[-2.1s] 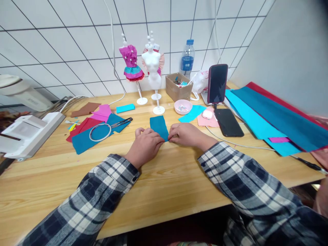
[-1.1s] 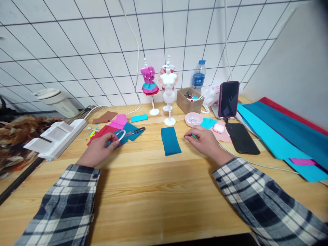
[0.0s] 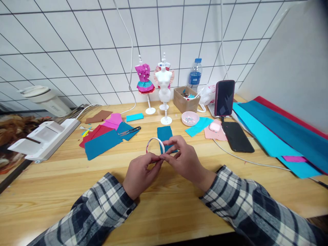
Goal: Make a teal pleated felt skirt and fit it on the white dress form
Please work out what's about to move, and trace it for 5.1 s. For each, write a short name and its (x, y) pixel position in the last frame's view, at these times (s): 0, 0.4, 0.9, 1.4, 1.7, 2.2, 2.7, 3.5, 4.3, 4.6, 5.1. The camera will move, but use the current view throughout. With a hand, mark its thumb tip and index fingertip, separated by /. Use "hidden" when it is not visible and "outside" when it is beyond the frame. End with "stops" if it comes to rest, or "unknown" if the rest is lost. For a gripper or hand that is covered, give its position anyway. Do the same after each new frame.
thin white tape roll: (155, 148) (154, 150) (151, 153) (153, 152) (158, 154) (123, 136) stops
left hand: (160, 160)/(161, 161) (161, 161)/(164, 159) (160, 160)/(158, 169) (158, 159)/(159, 166) (159, 160)/(161, 169) (128, 137)/(122, 132) (162, 158)/(162, 166) (160, 157)/(162, 157) (159, 158)/(160, 166) (160, 162)/(162, 164) (159, 164)/(161, 167)
right hand: (161, 156)/(164, 147) (164, 154)/(160, 153) (163, 155)/(161, 154) (163, 156)/(160, 158) (163, 160)/(158, 160) (169, 146)/(168, 149) (163, 154)/(163, 156) (164, 153)/(164, 153) (163, 156)/(160, 156) (163, 158)/(163, 159) (162, 162)/(163, 162)

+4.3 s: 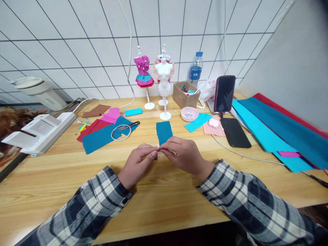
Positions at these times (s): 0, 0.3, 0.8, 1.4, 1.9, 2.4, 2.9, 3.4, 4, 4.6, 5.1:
left hand: (158, 152)/(159, 160) (159, 156)/(161, 158) (158, 158)/(160, 161) (154, 151)/(155, 159) (156, 151)/(158, 157) (155, 152)/(156, 159) (157, 154)/(159, 160) (154, 158)/(158, 165) (150, 156)/(157, 159) (150, 156)/(155, 160) (151, 153)/(156, 157)
right hand: (162, 150)/(159, 150) (162, 152)/(161, 153) (161, 156)/(161, 156) (159, 152)/(158, 153) (159, 152)/(157, 152) (159, 153)/(157, 155) (161, 151)/(162, 150) (184, 91)/(190, 92) (193, 86)/(188, 83) (153, 154)/(154, 153) (155, 154)/(153, 155)

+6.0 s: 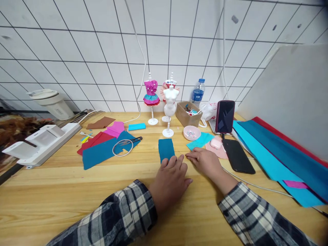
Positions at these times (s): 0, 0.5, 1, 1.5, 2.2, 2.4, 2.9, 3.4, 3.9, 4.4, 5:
thin white tape roll: (122, 148) (122, 148) (122, 148) (122, 148) (122, 148) (122, 148) (123, 146) (155, 166) (154, 166) (151, 166) (157, 183)
left hand: (190, 181)/(184, 171) (185, 173)/(180, 166) (181, 168)/(178, 168) (188, 171)/(186, 166) (172, 162)/(171, 162) (140, 160)/(140, 157) (124, 153)/(123, 154) (160, 184)/(163, 185) (161, 182)/(160, 183) (157, 179)/(157, 183) (163, 186)/(160, 197)
right hand: (189, 156)/(186, 157) (196, 158)/(187, 156) (196, 159)/(188, 157) (195, 159)/(188, 159) (194, 155)/(190, 151) (185, 160)/(182, 158) (179, 164)/(174, 160) (163, 176)/(164, 166) (164, 177)/(165, 173) (166, 175)/(162, 172) (169, 182)/(166, 182)

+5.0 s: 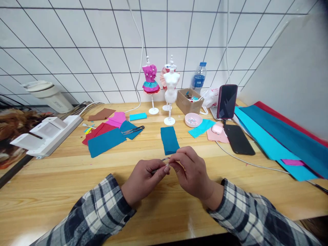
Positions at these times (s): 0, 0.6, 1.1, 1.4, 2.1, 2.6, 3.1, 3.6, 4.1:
thin white tape roll: (161, 164) (141, 141) (128, 136) stops
left hand: (167, 167)/(165, 177) (141, 144)/(143, 154) (152, 149)/(149, 150) (169, 164)/(165, 171) (165, 166)/(171, 168) (165, 165)/(168, 172) (165, 166)/(167, 173) (168, 167)/(169, 175) (163, 161)/(160, 171)

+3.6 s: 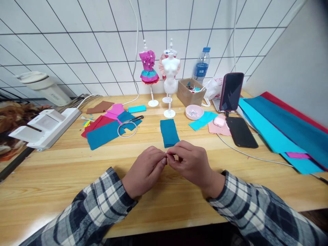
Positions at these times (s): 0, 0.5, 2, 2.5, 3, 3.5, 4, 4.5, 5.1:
left hand: (167, 159)/(167, 167) (162, 153)/(159, 163) (163, 157)/(162, 167) (162, 161)/(172, 162) (162, 161)/(171, 162) (161, 158)/(172, 157) (163, 158)/(167, 161) (165, 157)/(168, 164) (189, 174)/(185, 162)
right hand: (169, 154)/(168, 156) (166, 154)/(162, 153) (168, 154)/(166, 156) (187, 120)/(195, 122) (200, 85)/(194, 83) (170, 144)/(167, 144) (164, 153)/(165, 154) (165, 154)/(165, 156) (195, 137)/(193, 137)

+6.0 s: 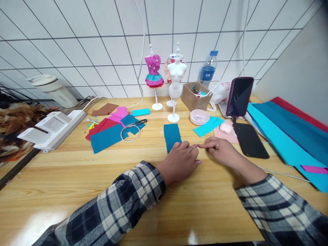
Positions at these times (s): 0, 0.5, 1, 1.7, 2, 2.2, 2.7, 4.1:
thin white tape roll: (130, 133) (130, 133) (130, 133) (162, 156) (158, 150) (155, 148) (154, 149) (121, 132)
left hand: (201, 163)/(195, 157) (197, 160)/(192, 156) (125, 143)/(126, 140) (158, 165)/(161, 170) (159, 163)/(163, 168) (160, 162)/(160, 168) (159, 161)/(161, 163) (133, 139)/(133, 139)
right hand: (209, 147)/(197, 147) (212, 144)/(201, 142) (209, 138)/(197, 135) (170, 150)/(165, 147) (169, 154)/(166, 148) (163, 159)/(167, 148) (164, 157)/(166, 158) (170, 156)/(170, 159)

